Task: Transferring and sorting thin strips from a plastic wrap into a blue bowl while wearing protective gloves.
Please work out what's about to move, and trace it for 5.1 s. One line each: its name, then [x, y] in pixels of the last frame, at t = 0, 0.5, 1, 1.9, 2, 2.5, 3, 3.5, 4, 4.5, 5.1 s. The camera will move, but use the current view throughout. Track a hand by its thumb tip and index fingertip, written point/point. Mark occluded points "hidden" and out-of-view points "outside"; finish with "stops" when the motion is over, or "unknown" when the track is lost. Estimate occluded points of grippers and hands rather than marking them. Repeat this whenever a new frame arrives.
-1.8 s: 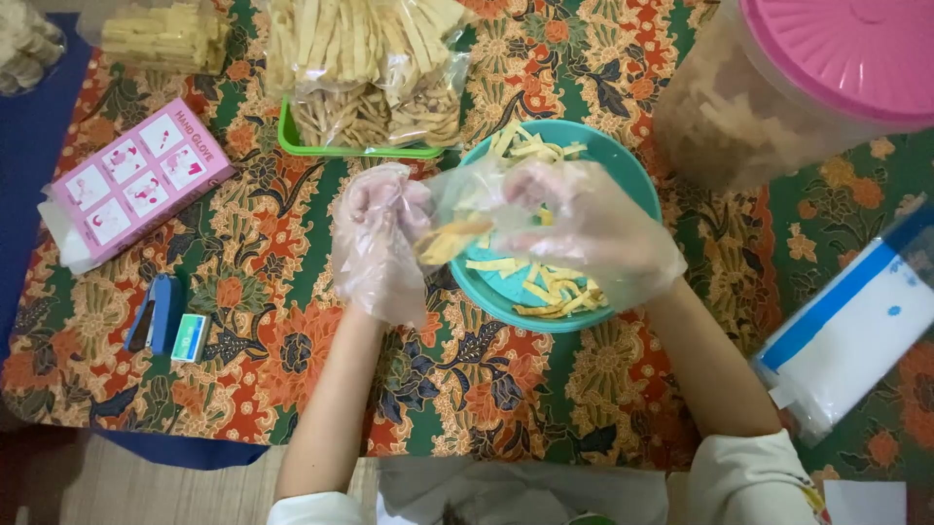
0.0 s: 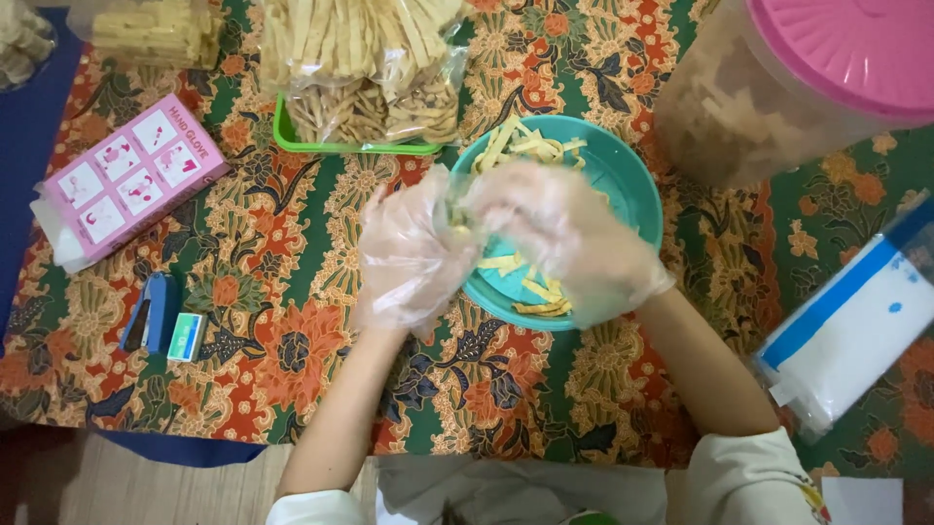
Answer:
small clear plastic bag of snack strips: [458, 222] [450, 213] [449, 223] [417, 203] [437, 211] [427, 207] [432, 209] [435, 210] [436, 212] [436, 217] [448, 220]
left hand: [474, 225]/[453, 200] [471, 210]/[443, 179] [447, 210]/[423, 183] [464, 193]/[417, 168] [462, 188]/[456, 183] [466, 204]/[397, 171] [484, 214]/[404, 174] [489, 220]/[410, 180] [487, 220]/[412, 179] [481, 212]/[405, 182] [483, 212]/[425, 196]
right hand: [489, 214]/[472, 214] [525, 262]/[528, 248] [553, 177]/[556, 186] [590, 222]/[540, 201] [595, 216]/[534, 205] [525, 213]/[505, 198] [520, 220]/[510, 218] [494, 228]/[488, 229] [492, 225]/[487, 228] [497, 212]/[493, 217] [515, 210]/[511, 207]

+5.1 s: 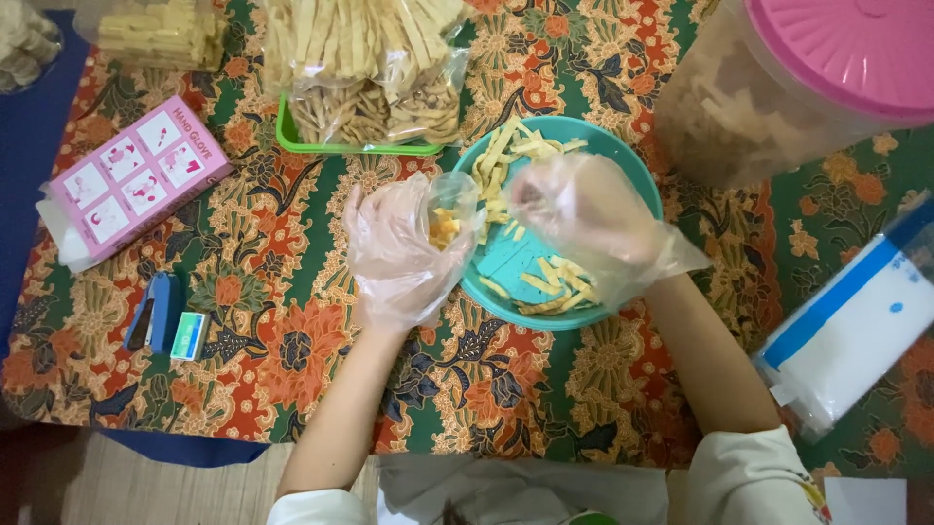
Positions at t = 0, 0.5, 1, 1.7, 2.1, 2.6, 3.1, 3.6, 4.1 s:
small clear plastic bag of snack strips: [447, 220] [444, 219] [443, 219] [442, 220] [462, 228] [464, 234] [464, 221] [448, 211] [459, 198]
handful of pale yellow snack strips: hidden hidden hidden [498, 226] [514, 222] [488, 228] [466, 226] hidden hidden
left hand: [482, 212]/[424, 196] [495, 215]/[409, 172] [489, 220]/[422, 188] [472, 221]/[426, 191] [496, 216]/[459, 217] [497, 224]/[463, 221] [484, 229]/[457, 200] [467, 227]/[395, 166] [422, 167]/[448, 179]
right hand: [513, 209]/[510, 207] [507, 282]/[520, 273] [489, 273]/[486, 277] [500, 235]/[494, 239] [490, 221]/[491, 207] [487, 233]/[483, 228] [495, 233]/[501, 230] [510, 236]/[515, 230] [531, 201]/[556, 225]

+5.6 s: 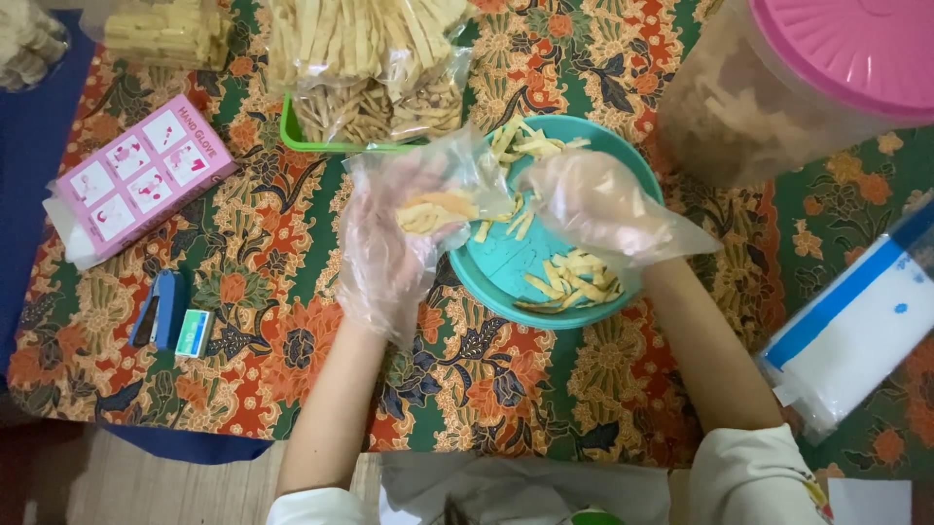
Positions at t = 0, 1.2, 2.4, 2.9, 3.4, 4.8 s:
small clear plastic bag of snack strips: [442, 197] [436, 193] [450, 191] [466, 209] [465, 213] [438, 199]
left hand: [431, 202]/[426, 154] [341, 184]/[404, 154] [361, 186]/[413, 147] [434, 199]/[443, 158] [440, 176]/[467, 166] [389, 194]/[418, 132]
right hand: [600, 181]/[562, 163] [582, 183]/[573, 179] [556, 147]/[547, 161] [599, 156]/[577, 157] [520, 195]/[505, 197] [542, 156]/[520, 159]

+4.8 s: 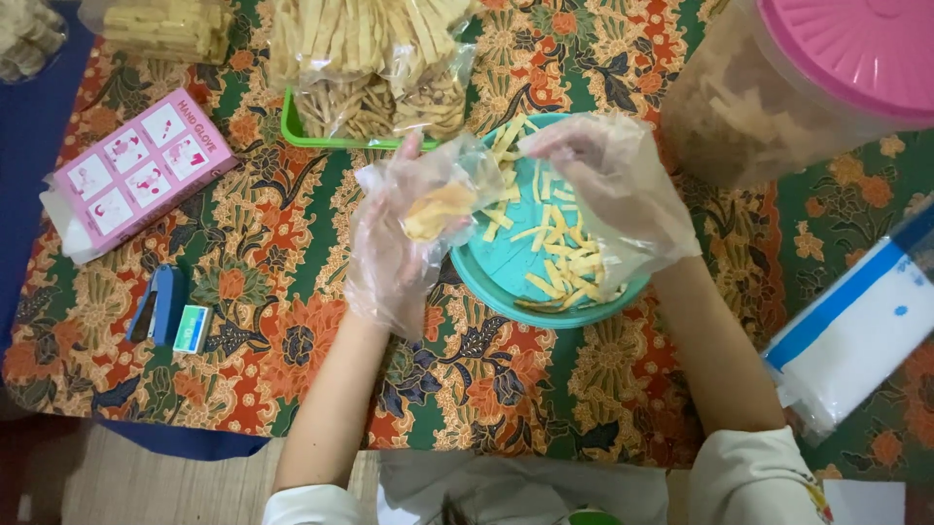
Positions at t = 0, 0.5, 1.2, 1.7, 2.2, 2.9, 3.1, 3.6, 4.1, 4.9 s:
small clear plastic bag of snack strips: [442, 198] [446, 203] [476, 225] [481, 229] [479, 225] [445, 207] [423, 198] [425, 197] [469, 219] [459, 227]
round turquoise plastic bowl: [558, 220] [558, 220] [558, 220] [558, 220] [558, 220] [558, 220] [558, 220] [556, 223] [546, 258] [543, 260]
left hand: [393, 193]/[423, 130] [400, 185]/[427, 134] [394, 210]/[428, 166] [380, 205]/[443, 164] [381, 190]/[453, 152] [356, 183]/[423, 146] [325, 180]/[401, 141] [328, 184]/[383, 154] [368, 190]/[434, 155] [369, 196]/[436, 163]
right hand: [547, 156]/[525, 158] [531, 230]/[545, 223] [555, 185]/[564, 137] [544, 187]/[553, 174] [542, 173]/[542, 158] [557, 205]/[575, 218] [576, 184]/[580, 193] [639, 177]/[666, 149] [631, 231]/[643, 204] [632, 290]/[641, 292]

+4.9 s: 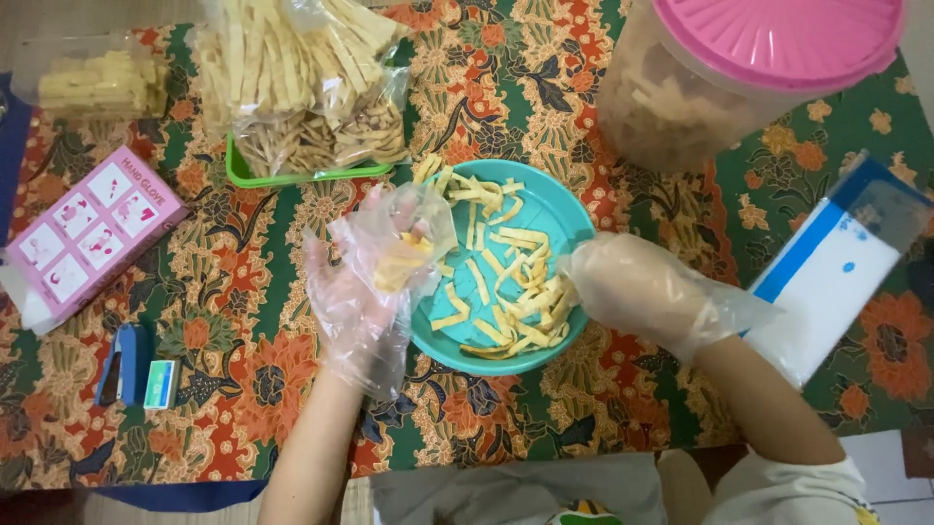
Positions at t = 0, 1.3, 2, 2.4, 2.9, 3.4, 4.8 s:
left hand: [308, 230]/[372, 189] [309, 231]/[371, 182] [292, 228]/[351, 179] [293, 232]/[354, 182] [295, 232]/[353, 181] [291, 234]/[351, 183] [337, 240]/[403, 191]
right hand: [582, 286]/[593, 286] [581, 205]/[580, 190] [574, 204]/[596, 201] [593, 171]/[606, 182] [538, 221]/[554, 245] [524, 236]/[551, 243] [463, 222]/[457, 219]

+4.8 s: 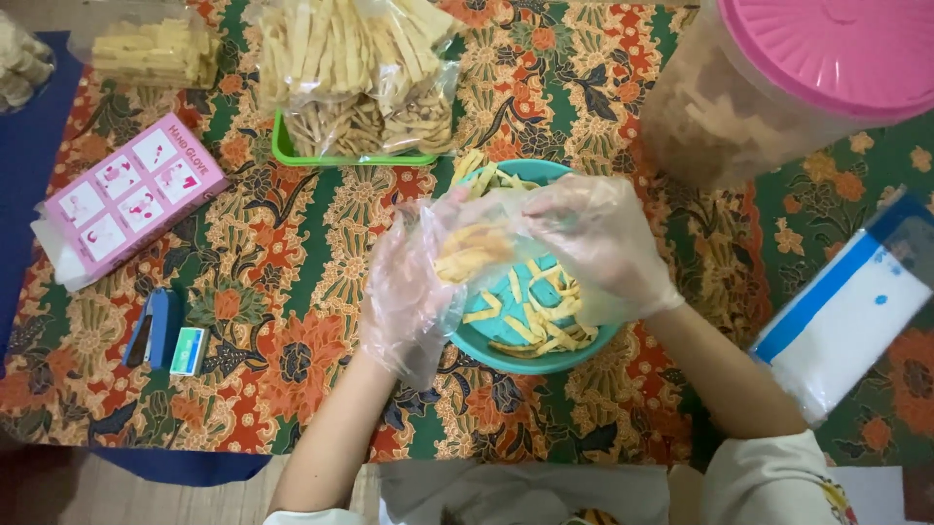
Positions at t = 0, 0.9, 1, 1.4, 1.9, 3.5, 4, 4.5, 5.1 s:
small clear plastic bag of snack strips: [473, 244] [438, 222] [440, 224] [465, 236] [474, 246] [412, 218] [416, 220] [415, 218] [456, 233]
left hand: [397, 222]/[462, 181] [438, 261]/[422, 247] [437, 270]/[406, 239] [367, 219]/[436, 182] [431, 211]/[475, 190] [423, 258]/[377, 202] [393, 243]/[383, 181] [439, 253]/[411, 200] [391, 218]/[433, 191]
right hand: [522, 216]/[517, 213] [564, 247]/[585, 229] [582, 246]/[590, 236] [566, 213]/[557, 205] [517, 225]/[524, 236] [548, 249]/[524, 236] [522, 178]/[510, 180] [513, 178]/[511, 186] [531, 197]/[529, 201]

